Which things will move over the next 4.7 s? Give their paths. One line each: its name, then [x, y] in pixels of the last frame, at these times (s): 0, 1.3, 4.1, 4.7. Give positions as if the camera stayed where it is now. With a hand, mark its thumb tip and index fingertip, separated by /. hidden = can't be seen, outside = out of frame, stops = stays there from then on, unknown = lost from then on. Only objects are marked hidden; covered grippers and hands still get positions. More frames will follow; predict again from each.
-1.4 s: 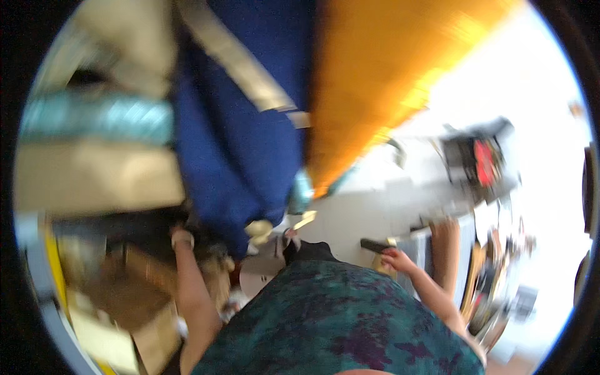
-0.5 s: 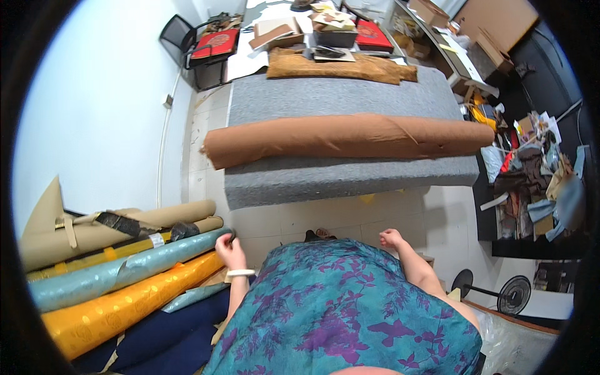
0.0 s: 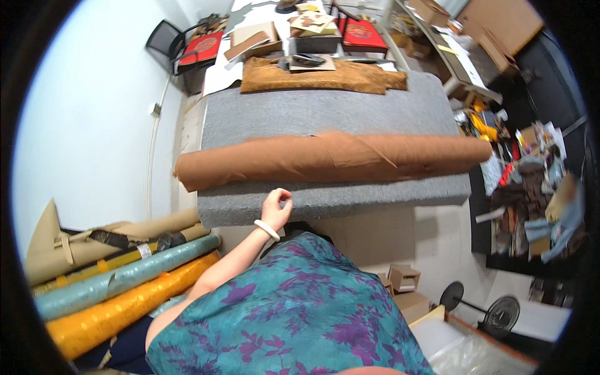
left hand: [290, 202]/[288, 197] [385, 197]/[378, 203] [527, 38]/[522, 29] outside
right hand: [362, 271]/[361, 273] [447, 238]/[445, 240] [549, 63]/[547, 56] [447, 11]/[445, 10]

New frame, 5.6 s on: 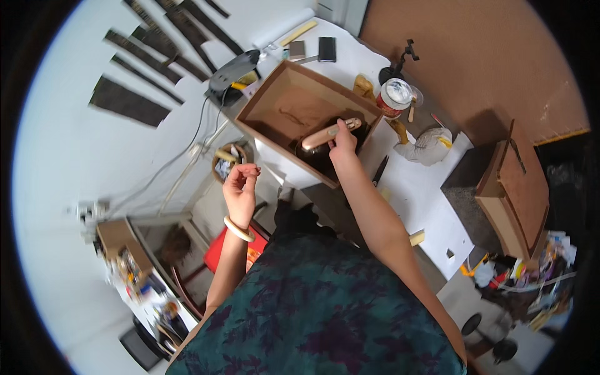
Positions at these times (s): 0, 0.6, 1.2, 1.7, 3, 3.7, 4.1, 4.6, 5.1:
black and copper iron: [329, 141] [305, 102] [312, 105] [318, 112] [278, 65] [228, 70] [227, 60] [237, 56] [237, 56]
brown fabric-lined box: [307, 120] [303, 115] [321, 127] [323, 130] [315, 131] stops
left hand: [255, 170]/[257, 168] [244, 101]/[247, 99] [254, 110]/[257, 97] [256, 114]/[262, 101] [233, 108]/[232, 102] [202, 124]/[203, 123] [208, 109]/[210, 107] [296, 130]/[313, 107] [298, 120]/[308, 102]
right hand: [341, 119]/[339, 124] [321, 77]/[324, 87] [300, 92]/[320, 101] [308, 99]/[326, 102] [271, 64]/[285, 54] [233, 58]/[230, 52] [244, 38]/[235, 27] [335, 160]/[353, 138] [342, 139]/[350, 140]

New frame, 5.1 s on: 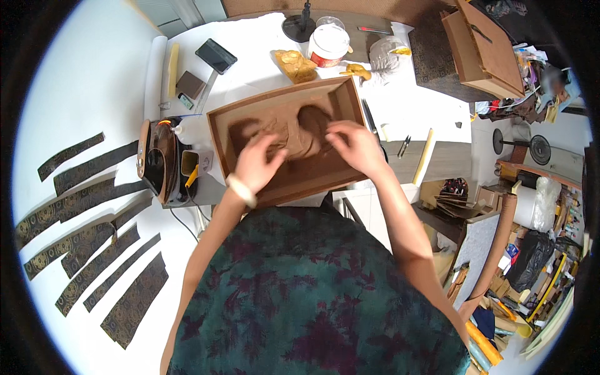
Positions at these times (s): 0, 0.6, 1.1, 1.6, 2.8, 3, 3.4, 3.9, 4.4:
brown fabric-lined box: [291, 141] [290, 153] [304, 139] [312, 137] [537, 162] stops
brown board with rounded corners: [489, 45] [489, 45] [489, 45] [489, 45] [510, 174] [490, 174] [468, 143] [473, 147] [473, 147]
small dark patterned fabric strip: [481, 33] [481, 33] [481, 33] [481, 33] [498, 173] [472, 171] [445, 139] stops
brown and tan box frame: [473, 54] [473, 54] [473, 54] [473, 54] [473, 54] [473, 54] [473, 54] [484, 52] [499, 24]
left hand: [279, 157]/[269, 131] [223, 184]/[213, 165] [237, 165]/[230, 147] [244, 162]/[236, 151] [419, 141]/[423, 135] [423, 141]/[427, 138] [448, 100]/[445, 97] [472, 41]/[467, 38] [497, 13]/[490, 15]
right hand: [338, 139]/[342, 131] [370, 165]/[372, 147] [373, 155]/[376, 142] [430, 128]/[419, 124] [487, 210]/[484, 202] [464, 200]/[460, 192] [442, 165]/[439, 163] [476, 110]/[468, 112] [491, 77]/[497, 88]

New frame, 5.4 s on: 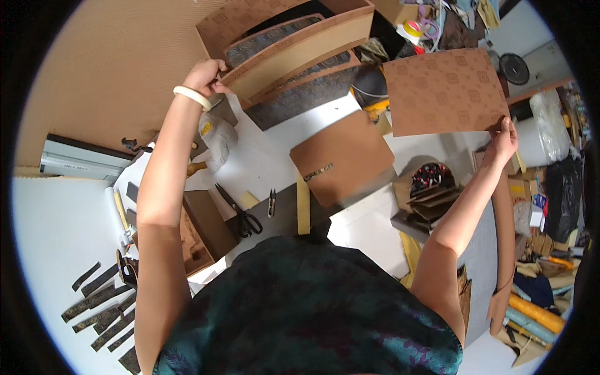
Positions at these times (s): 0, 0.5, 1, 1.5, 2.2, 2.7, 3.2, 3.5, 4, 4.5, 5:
small dark patterned fabric strip: [319, 172] [319, 172] [319, 172] [322, 173] [263, 175] [215, 209] [202, 220] [202, 223] [207, 219] [170, 226] [221, 236]
brown rectangular panel with tan back: [444, 92] [407, 152] [259, 182] [166, 229] [149, 240] [152, 253] [150, 262] [154, 263] [149, 256] [147, 279] [189, 244]
left hand: [225, 65]/[227, 69] [318, 149]/[300, 98] [235, 239]/[230, 214] [183, 277]/[168, 265] [173, 286]/[158, 274] [174, 295]/[159, 283] [164, 297]/[151, 288] [165, 300]/[154, 291] [169, 307]/[151, 295] [169, 314]/[155, 300] [174, 287]/[168, 280]
right hand: [506, 119]/[505, 118] [476, 146]/[475, 143] [331, 156]/[327, 153] [329, 174]/[327, 168] [260, 169]/[262, 170] [210, 217]/[208, 212] [196, 230]/[198, 229] [197, 232]/[196, 231] [204, 227]/[202, 226] [160, 238]/[163, 238] [212, 245]/[213, 242]

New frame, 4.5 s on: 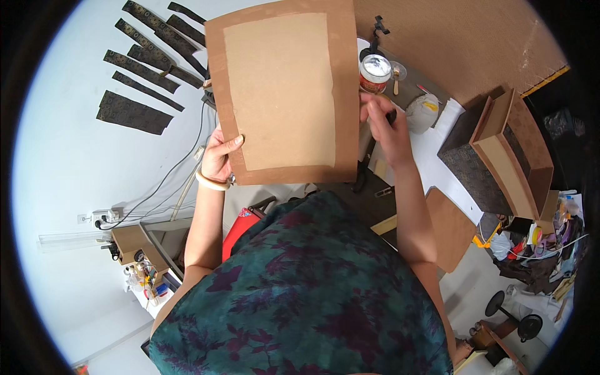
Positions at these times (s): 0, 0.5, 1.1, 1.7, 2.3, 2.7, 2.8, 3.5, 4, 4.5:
small dark patterned fabric strip: [391, 116] [362, 164] [322, 135] [254, 99] [238, 86] [237, 93] [236, 95] [216, 108] [207, 121] [191, 86]
brown rectangular panel with tan back: [283, 96] [318, 127] [304, 100] [281, 84] stops
translucent squeeze bottle: [253, 65] [253, 65] [253, 65] [253, 65] [253, 65] [253, 65] [253, 65] [253, 65] [254, 67] [186, 85]
left hand: [242, 140]/[243, 113] [252, 127]/[256, 117] [254, 78]/[256, 71] [258, 87]/[271, 96] [228, 75]/[242, 77] [231, 87]/[239, 92] [233, 91]/[238, 96] [214, 104]/[221, 105] [204, 119]/[205, 115] [212, 100]/[198, 91]
right hand: [367, 106]/[358, 107] [341, 155]/[345, 155] [309, 130]/[310, 134] [260, 114]/[250, 99] [246, 93]/[243, 99] [243, 100]/[237, 111] [242, 103]/[237, 112] [244, 75]/[244, 80] [263, 73]/[257, 59] [190, 89]/[188, 67]

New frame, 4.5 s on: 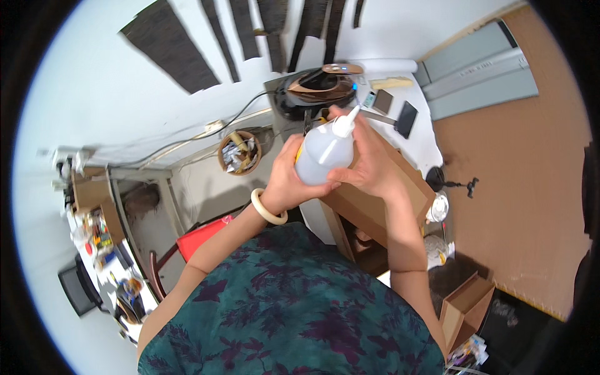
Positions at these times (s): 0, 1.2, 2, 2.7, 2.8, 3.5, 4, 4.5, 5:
small dark patterned fabric strip: [307, 122] hidden [156, 231] [207, 166] [221, 161] [297, 180] [292, 186] [296, 190] [299, 195]
translucent squeeze bottle: [326, 152] [200, 244] [169, 234] [249, 164] [308, 162] [444, 228] [377, 225] [356, 238] [355, 246]
left hand: [332, 185]/[315, 142] [225, 256]/[200, 240] [189, 243]/[176, 235] [214, 177]/[220, 161] [227, 169]/[236, 156] [280, 195]/[290, 184] [277, 204]/[286, 196] [279, 208]/[289, 201] [281, 212]/[291, 202]
right hand: [328, 166]/[339, 112] [180, 175]/[188, 177] [201, 126]/[203, 122] [259, 211]/[281, 169] [306, 212]/[343, 171] [469, 272]/[488, 218] [389, 253]/[415, 181] [341, 241]/[390, 195] [339, 245]/[388, 203]

